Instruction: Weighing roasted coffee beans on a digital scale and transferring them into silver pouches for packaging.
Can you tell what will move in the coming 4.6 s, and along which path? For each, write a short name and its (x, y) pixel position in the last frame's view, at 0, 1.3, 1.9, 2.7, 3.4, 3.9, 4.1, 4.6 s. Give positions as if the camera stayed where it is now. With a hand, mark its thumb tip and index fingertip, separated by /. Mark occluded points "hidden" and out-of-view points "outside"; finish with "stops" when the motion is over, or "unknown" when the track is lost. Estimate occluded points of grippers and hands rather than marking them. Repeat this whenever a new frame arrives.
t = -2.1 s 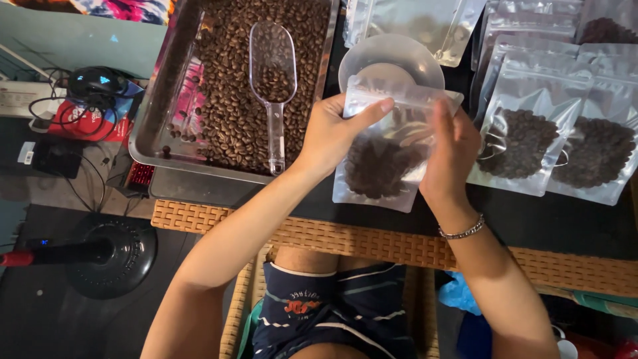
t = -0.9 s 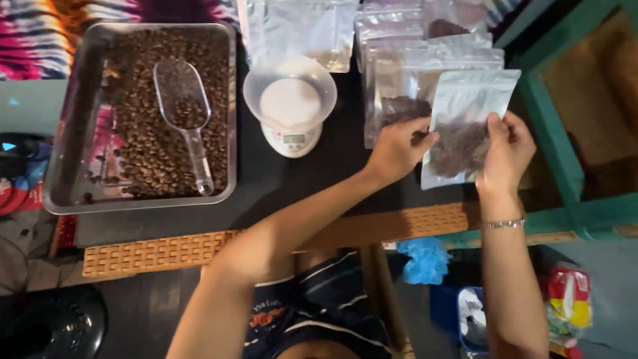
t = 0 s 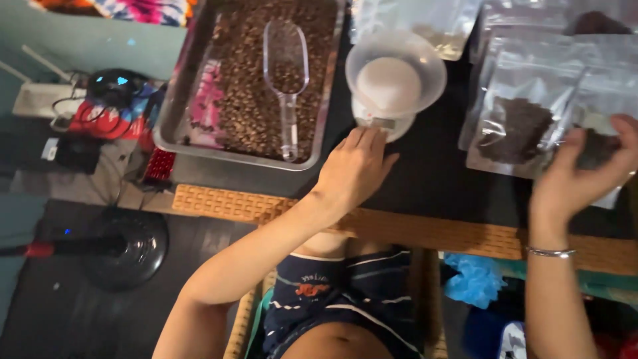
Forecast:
empty silver zip pouch: (419, 18) (419, 18) (419, 18) (419, 18) (419, 18) (421, 10) (422, 17) (445, 1)
left hand: (393, 156)/(384, 139) (336, 69)/(339, 67) (340, 60)/(343, 57) (308, 65)/(307, 67) (328, 79)/(336, 58) (342, 98)/(338, 87) (340, 97)/(335, 87) (339, 85)/(336, 85)
right hand: (581, 134)/(611, 124) (485, 161)/(491, 118) (488, 159)/(484, 120) (492, 127)/(468, 106) (496, 110)/(472, 88) (454, 21)/outside (459, 13)/outside outside

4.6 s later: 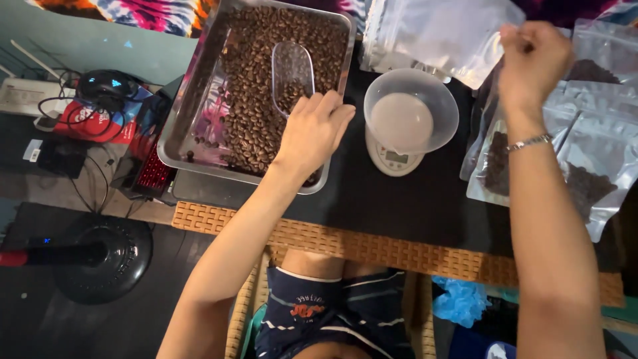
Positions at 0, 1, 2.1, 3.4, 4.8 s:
empty silver zip pouch: (454, 38) (404, 172) (383, 234) (379, 236) (393, 229)
left hand: (352, 112)/(348, 112) (372, 129)/(382, 132) (386, 193)/(379, 199) (402, 201)/(393, 189) (405, 211)/(402, 207)
right hand: (503, 27)/(511, 35) (415, 223)/(431, 193) (410, 187)/(417, 183) (408, 202)/(408, 205) (430, 181)/(408, 186)

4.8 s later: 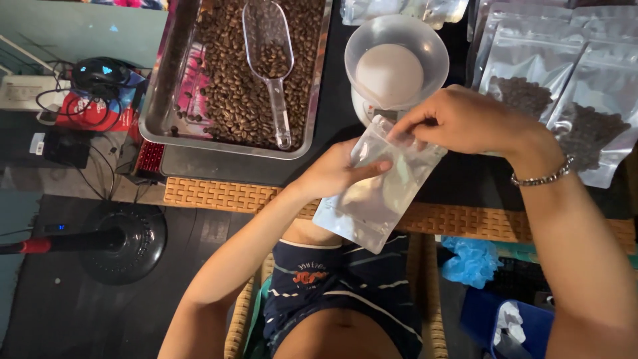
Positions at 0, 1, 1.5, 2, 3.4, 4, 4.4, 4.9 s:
empty silver zip pouch: (378, 185) (378, 172) (374, 167) (374, 168) (365, 170) stops
clear plastic scoop: (271, 60) (271, 60) (271, 60) (271, 60) (270, 62) (290, 74) (296, 77) (289, 142)
left hand: (389, 165)/(388, 162) (383, 215)/(408, 139) (398, 211)/(390, 158) (396, 214)/(397, 148) (221, 91)/(219, 85) (219, 90)/(218, 86) (212, 90)/(214, 89) (212, 88)/(216, 89)
right hand: (414, 132)/(392, 141) (416, 199)/(408, 196) (401, 195)/(392, 168) (438, 180)/(439, 176) (265, 121)/(259, 117) (283, 104)/(277, 109) (288, 76)/(290, 78) (295, 158)/(292, 146)

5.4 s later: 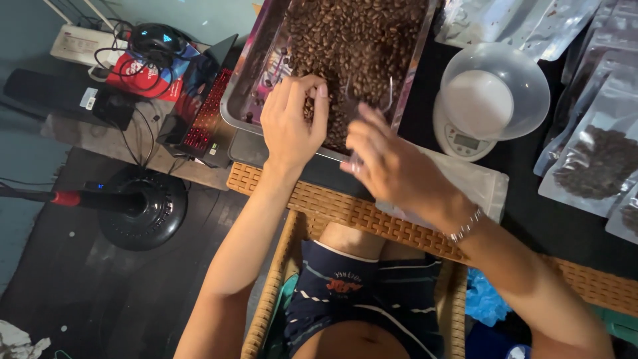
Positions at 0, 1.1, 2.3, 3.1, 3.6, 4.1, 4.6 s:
clear plastic scoop: (366, 105) (373, 71) (402, 74) (558, 70) (580, 79) (580, 90) (576, 96)
left hand: (320, 87)/(321, 86) (321, 88)/(322, 86) (345, 49)/(342, 30) (466, 57)/(468, 42) (466, 82)/(450, 50) (462, 89)/(452, 62) (455, 83)/(447, 61)
right hand: (346, 167)/(348, 143) (356, 129)/(354, 118) (467, 153)/(454, 124) outside outside outside outside

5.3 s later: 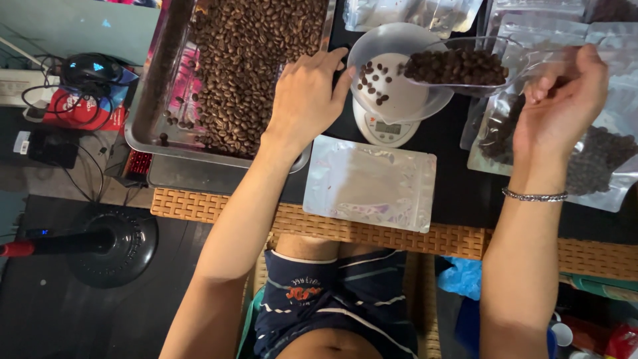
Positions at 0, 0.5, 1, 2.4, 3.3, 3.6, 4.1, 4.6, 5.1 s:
clear plastic scoop: (480, 66) (488, 69) (493, 69) (506, 71) (480, 65) (480, 66) (496, 60) (498, 61) (484, 58)
left hand: (351, 71)/(343, 51) (351, 70)/(342, 51) (351, 70)/(342, 51) (350, 70)/(343, 51) (350, 70)/(343, 51) (350, 70)/(342, 52) (349, 70)/(342, 50) (338, 63)/(340, 49) (338, 62)/(340, 49)
right hand: (584, 56)/(570, 65) (588, 58)/(576, 70) (594, 59)/(578, 80) (621, 66)/(601, 84) (578, 56)/(566, 67) (582, 52)/(569, 63) (604, 53)/(591, 68) (615, 55)/(595, 67) (582, 47)/(576, 66)

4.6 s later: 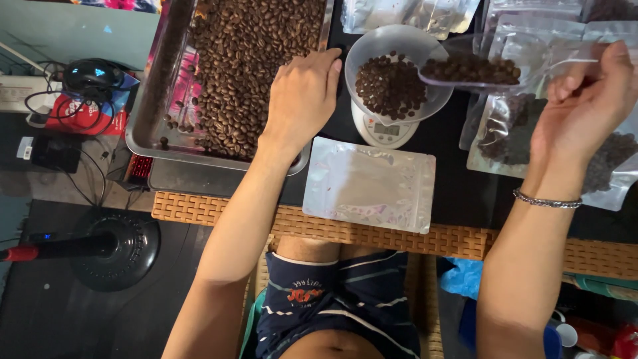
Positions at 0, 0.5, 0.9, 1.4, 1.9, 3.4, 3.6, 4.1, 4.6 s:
clear plastic scoop: (496, 62) (482, 59) (480, 67) (507, 71) (513, 71) (487, 33) (414, 54) (317, 56) (277, 76)
left hand: (336, 66)/(338, 52) (337, 65)/(338, 52) (336, 66)/(339, 53) (337, 66)/(339, 52) (338, 67)/(340, 52) (348, 54)/(353, 31) (351, 60)/(355, 20) (273, 18)/(287, 9) (253, 35)/(256, 34)
right hand: (613, 54)/(593, 66) (579, 47)/(573, 66) (581, 51)/(567, 68) (617, 60)/(604, 77) outside/(612, 58) (594, 49)/(557, 64) (491, 88)/(489, 85) (378, 178)/(391, 97) (480, 87)/(477, 63)

